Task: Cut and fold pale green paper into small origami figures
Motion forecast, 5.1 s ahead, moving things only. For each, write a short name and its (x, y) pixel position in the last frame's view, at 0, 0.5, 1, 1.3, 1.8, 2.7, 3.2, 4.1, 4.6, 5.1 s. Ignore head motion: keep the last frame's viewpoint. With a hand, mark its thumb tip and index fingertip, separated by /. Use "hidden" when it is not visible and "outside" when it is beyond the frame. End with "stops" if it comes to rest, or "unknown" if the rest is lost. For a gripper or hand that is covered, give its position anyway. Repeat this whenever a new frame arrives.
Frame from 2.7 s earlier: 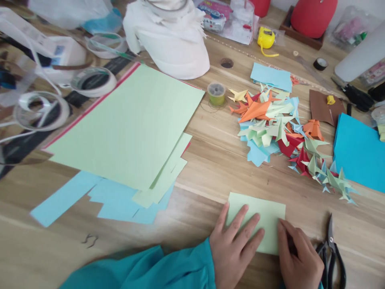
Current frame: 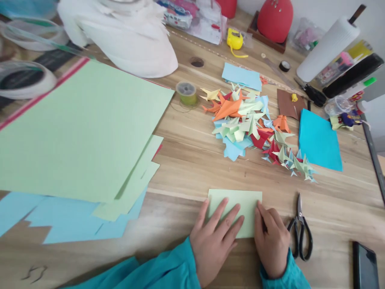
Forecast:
folded pale green paper: (235, 213) (235, 208) (237, 205) (237, 208) (235, 203) (232, 202) (232, 203) (235, 197) stops
left hand: (241, 240)/(246, 219) (241, 257)/(244, 212) (238, 255)/(248, 218) (239, 256)/(250, 220) (238, 258)/(251, 224) (249, 260)/(257, 225) (247, 258)/(256, 225) (245, 255)/(251, 224) (226, 250)/(218, 211) (231, 218)/(233, 210)
right hand: (257, 214)/(256, 203) (251, 211)/(253, 202) (252, 203)/(255, 200) (253, 187)/(256, 179) (248, 178)/(252, 164) (245, 178)/(250, 167) (246, 178)/(251, 169) stops

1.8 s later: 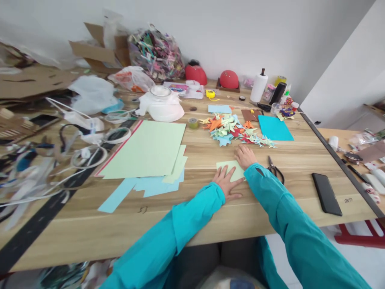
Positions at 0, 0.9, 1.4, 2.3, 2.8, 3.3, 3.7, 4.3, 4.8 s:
folded pale green paper: (232, 171) (230, 171) (230, 171) (231, 167) (231, 167) (232, 166) (230, 163) (227, 161) (221, 162)
left hand: (241, 197)/(244, 179) (248, 196)/(249, 181) (247, 196)/(249, 181) (245, 196)/(245, 180) (233, 195)/(222, 177) (231, 177)/(232, 176) (228, 173)/(230, 171) (227, 171)/(229, 171) (220, 169)/(224, 169)
right hand: (235, 156)/(235, 149) (233, 156)/(235, 151) (234, 156)/(236, 152) (234, 155)/(237, 153) (234, 156)/(238, 153) (234, 154)/(238, 152) (239, 160)/(239, 158) (232, 171)/(229, 173) (237, 169)/(236, 172)

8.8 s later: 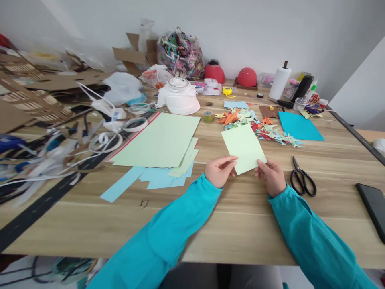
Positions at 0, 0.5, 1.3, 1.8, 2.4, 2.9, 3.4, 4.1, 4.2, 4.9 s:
folded pale green paper: (244, 149) (250, 155) (243, 161) (239, 159) (238, 158) (239, 159) (245, 153) (232, 159) (228, 155) (246, 156)
left hand: (238, 162)/(238, 159) (235, 163)/(238, 157) (243, 171)/(244, 174) (236, 164)/(238, 167) (238, 165)/(240, 166) (245, 170)/(245, 169) (233, 161)/(237, 157) (235, 164)/(238, 165) (231, 161)/(234, 162) (232, 162)/(233, 162)
right hand: (259, 160)/(257, 164) (264, 162)/(258, 156) (249, 172)/(244, 173) (257, 165)/(254, 165) (253, 168)/(249, 167) (250, 171)/(246, 171) (259, 165)/(254, 165) (257, 168)/(255, 171) (265, 162)/(262, 167) (262, 162)/(257, 162)

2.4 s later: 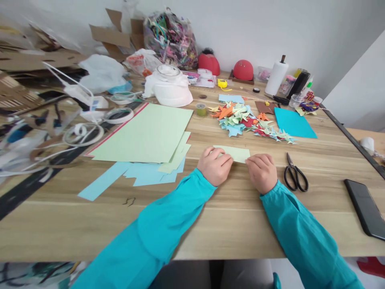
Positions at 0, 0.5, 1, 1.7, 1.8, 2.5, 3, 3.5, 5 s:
folded pale green paper: (233, 154) (233, 155) (239, 149) (226, 155) (222, 151) (241, 152) (237, 154) (231, 157) (233, 145)
left hand: (233, 161)/(234, 162) (239, 166)/(239, 165) (227, 157)/(232, 153) (229, 160)/(232, 161) (225, 157)/(228, 158) (226, 158)/(227, 158) (231, 161)/(232, 156) (236, 165)/(236, 167) (221, 145)/(219, 138)
right hand: (248, 164)/(243, 164) (245, 167)/(240, 168) (254, 161)/(249, 161) (252, 164)/(249, 167) (259, 159)/(257, 164) (257, 159)/(252, 158) (252, 162)/(247, 160) (245, 166)/(241, 165) (257, 156)/(254, 155)

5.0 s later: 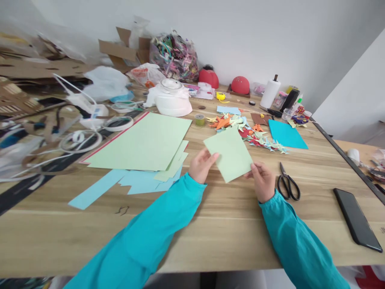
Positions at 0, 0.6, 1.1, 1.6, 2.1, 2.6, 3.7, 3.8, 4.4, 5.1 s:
folded pale green paper: (229, 154) (221, 162) (224, 163) (227, 164) (226, 164) (225, 163) (220, 159) (218, 159) (215, 158) (213, 158)
black-handled scissors: (286, 181) (286, 181) (286, 181) (286, 181) (286, 181) (286, 181) (272, 165) (266, 160) (258, 176) (254, 180)
left hand: (218, 154)/(217, 147) (225, 159)/(223, 155) (227, 158)/(227, 156) (229, 159)/(230, 156) (230, 161)/(230, 156) (229, 160)/(227, 155) (224, 156)/(222, 152) (222, 155)/(222, 152) (217, 153)/(219, 152) (214, 152)/(216, 150)
right hand: (251, 165)/(249, 164) (243, 168)/(242, 173) (253, 163)/(247, 169) (248, 166)/(247, 170) (246, 166)/(245, 169) (246, 166)/(245, 169) (273, 170)/(275, 163) (268, 164)/(269, 158) (267, 165)/(246, 167) (264, 167)/(237, 173)

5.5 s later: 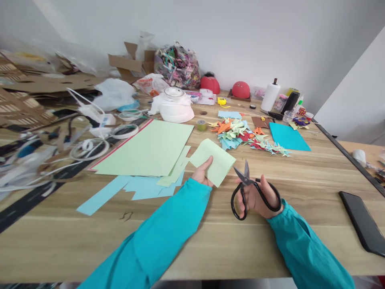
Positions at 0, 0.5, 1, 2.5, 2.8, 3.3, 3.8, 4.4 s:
folded pale green paper: (213, 161) (220, 164) (220, 165) (217, 162) (216, 161) (219, 164) (217, 163) (215, 163)
left hand: (213, 156)/(214, 154) (226, 163)/(224, 156) (227, 165)/(224, 158) (225, 164)/(218, 153) (223, 164)/(217, 154) (227, 168)/(220, 153) (225, 167)/(219, 154) (224, 166)/(217, 153)
right hand: (261, 173)/(234, 182) (255, 179)/(239, 170) (256, 180)/(239, 169) (268, 169)/(237, 168) (267, 169)/(237, 169) (261, 170)/(240, 183) (266, 168)/(237, 169) (267, 167)/(238, 171)

